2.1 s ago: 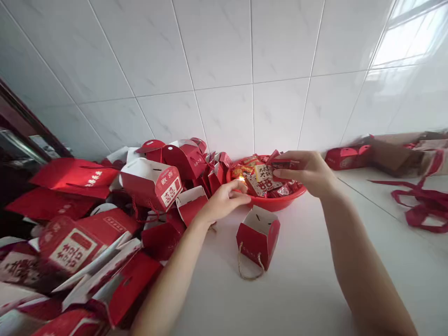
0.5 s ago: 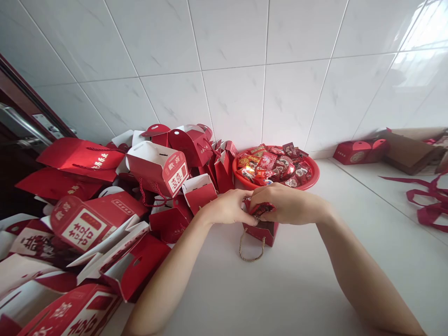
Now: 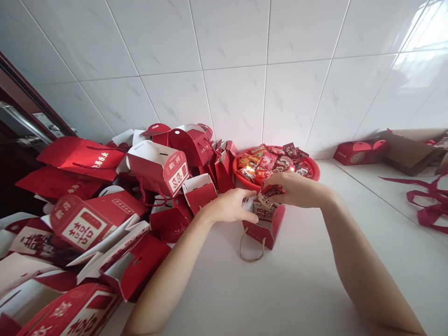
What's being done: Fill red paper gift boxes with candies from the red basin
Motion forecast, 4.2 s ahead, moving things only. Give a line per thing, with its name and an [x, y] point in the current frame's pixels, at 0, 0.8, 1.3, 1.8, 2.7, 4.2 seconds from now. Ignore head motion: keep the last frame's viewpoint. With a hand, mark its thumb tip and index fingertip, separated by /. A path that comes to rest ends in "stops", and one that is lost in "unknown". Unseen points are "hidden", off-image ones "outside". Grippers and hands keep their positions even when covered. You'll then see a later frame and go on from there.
small red gift box with tan rope handles: [265, 226] [261, 221] [258, 218] [258, 219] [254, 219] [254, 226]
handful of wrapped candies: [266, 203] [265, 187] [263, 187] [255, 191] [253, 210] hidden
left hand: [259, 221]/[262, 196] [257, 215]/[259, 201] [262, 208]/[254, 196] [259, 213]/[255, 200] [247, 219]/[255, 187] [245, 209]/[245, 196]
right hand: [272, 197]/[266, 197] [260, 193]/[258, 195] [256, 193]/[252, 192] [257, 193]/[249, 187] unknown

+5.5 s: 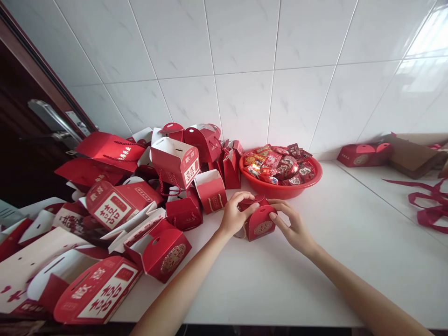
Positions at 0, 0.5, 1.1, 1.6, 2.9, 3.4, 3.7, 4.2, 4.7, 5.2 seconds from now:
small red gift box with tan rope handles: [258, 219] [260, 219] [258, 218] [258, 218] [262, 218] [266, 219] [266, 217] [265, 218] [265, 219] [280, 220]
left hand: [257, 203]/[255, 200] [260, 210]/[258, 203] [256, 209]/[257, 203] [258, 208]/[258, 201] [246, 190]/[252, 175] [272, 191]/[274, 172] [266, 197]/[262, 181] [264, 207]/[263, 195] [262, 208]/[264, 196] [251, 202]/[251, 191]
right hand: [271, 213]/[267, 213] [271, 211]/[270, 202] [272, 204]/[266, 200] [270, 201]/[273, 201] [277, 184]/[273, 175] [262, 183]/[262, 172] [262, 187]/[261, 175] [260, 196]/[256, 182] [265, 191]/[257, 186] [287, 179]/[287, 169]

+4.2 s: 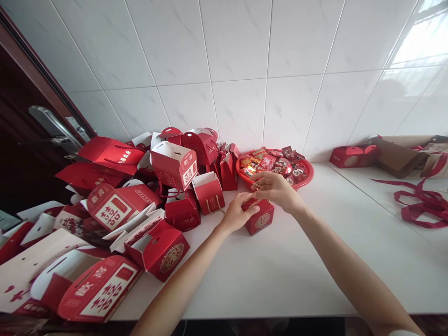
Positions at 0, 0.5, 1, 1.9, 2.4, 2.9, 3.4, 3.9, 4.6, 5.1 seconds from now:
small red gift box with tan rope handles: [259, 216] [258, 216] [269, 214] [352, 191] [360, 183] stops
red gift box with white label and red cord handles: [174, 166] [174, 166] [174, 166] [174, 166] [174, 166] [174, 166] [174, 166] [178, 166] [265, 219] [265, 214]
left hand: [258, 207]/[258, 195] [257, 208]/[259, 197] [246, 202]/[246, 192] [257, 217]/[260, 213] [257, 216]/[260, 215] [257, 217]/[261, 217] [191, 158]/[193, 154] [158, 156]/[163, 151] [251, 205]/[269, 195] [248, 200]/[265, 192]
right hand: [254, 196]/[250, 182] [259, 191]/[251, 186] [278, 179]/[278, 170] [364, 163]/[364, 160] [376, 157]/[369, 156] [352, 151]/[352, 150] [262, 215]/[259, 218] [263, 223]/[259, 226] [282, 195]/[278, 199] [283, 197]/[282, 199]

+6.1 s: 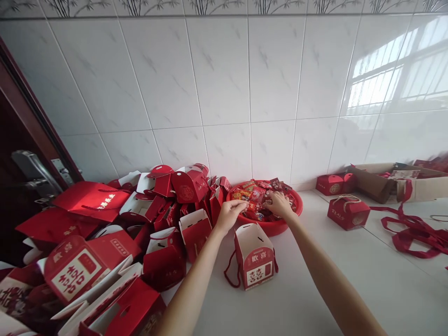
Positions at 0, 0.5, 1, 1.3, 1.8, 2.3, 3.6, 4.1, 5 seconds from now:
handful of red and brown wrapped candies: hidden [280, 190] [280, 191] [277, 192] [278, 193] [279, 193] [283, 192] [287, 192] [270, 197]
pink and red candy packet: hidden hidden hidden [250, 194] [251, 189] [253, 191] [257, 196] [254, 192] [243, 202]
left hand: [247, 203]/[249, 204] [257, 198]/[258, 196] [253, 202]/[254, 192] [252, 192]/[250, 188] [255, 190]/[252, 183] [251, 191]/[254, 184] [263, 198]/[261, 193] [256, 193]/[256, 187] [244, 201]/[248, 197]
right hand: [266, 203]/[267, 201] [275, 186]/[276, 188] [274, 186]/[277, 190] [273, 188]/[276, 192] [272, 188]/[275, 190] [273, 186]/[276, 187] [277, 185]/[282, 186] [282, 185]/[287, 185] [263, 192]/[264, 190]

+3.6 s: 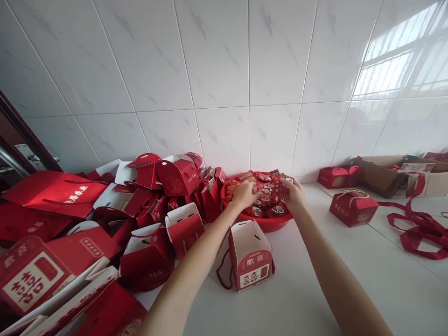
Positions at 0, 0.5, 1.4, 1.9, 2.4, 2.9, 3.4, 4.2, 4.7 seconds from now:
handful of red and brown wrapped candies: [284, 186] [288, 187] [269, 193] [256, 198] [256, 198] [258, 219] [250, 203] [267, 202] [259, 212]
pink and red candy packet: [255, 189] [252, 185] [238, 196] [234, 200] [229, 199] [232, 199] [234, 203] [234, 197] [236, 199]
left hand: [261, 192]/[259, 187] [253, 186]/[253, 180] [239, 195]/[244, 191] [240, 195]/[243, 201] [236, 192]/[235, 205] [232, 202]/[236, 199] [243, 207]/[248, 202] [238, 202]/[239, 198] [234, 204]/[241, 199]
right hand: [278, 178]/[283, 179] [283, 178]/[288, 178] [261, 187]/[262, 184] [247, 193]/[248, 190] [244, 200]/[254, 200] [254, 229]/[267, 224] [247, 195]/[246, 192] [259, 199]/[265, 203] [254, 204]/[261, 211]

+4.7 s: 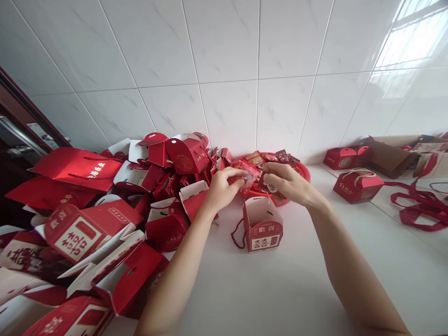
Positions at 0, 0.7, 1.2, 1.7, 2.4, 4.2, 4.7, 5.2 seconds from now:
handful of red and brown wrapped candies: [270, 183] [264, 204] [257, 223] [257, 223] hidden hidden hidden hidden
pink and red candy packet: [245, 175] [248, 192] [256, 177] [259, 172] [252, 203] hidden hidden hidden
left hand: [243, 179]/[249, 175] [248, 200]/[249, 207] [252, 181]/[255, 179] [261, 186]/[259, 175] [240, 218]/[245, 214] [236, 217]/[252, 202] [241, 214]/[250, 199] [249, 210]/[252, 199]
right hand: [263, 179]/[270, 184] [266, 199]/[259, 202] [259, 172]/[260, 173] [264, 166]/[266, 166] [266, 192]/[260, 197] unknown

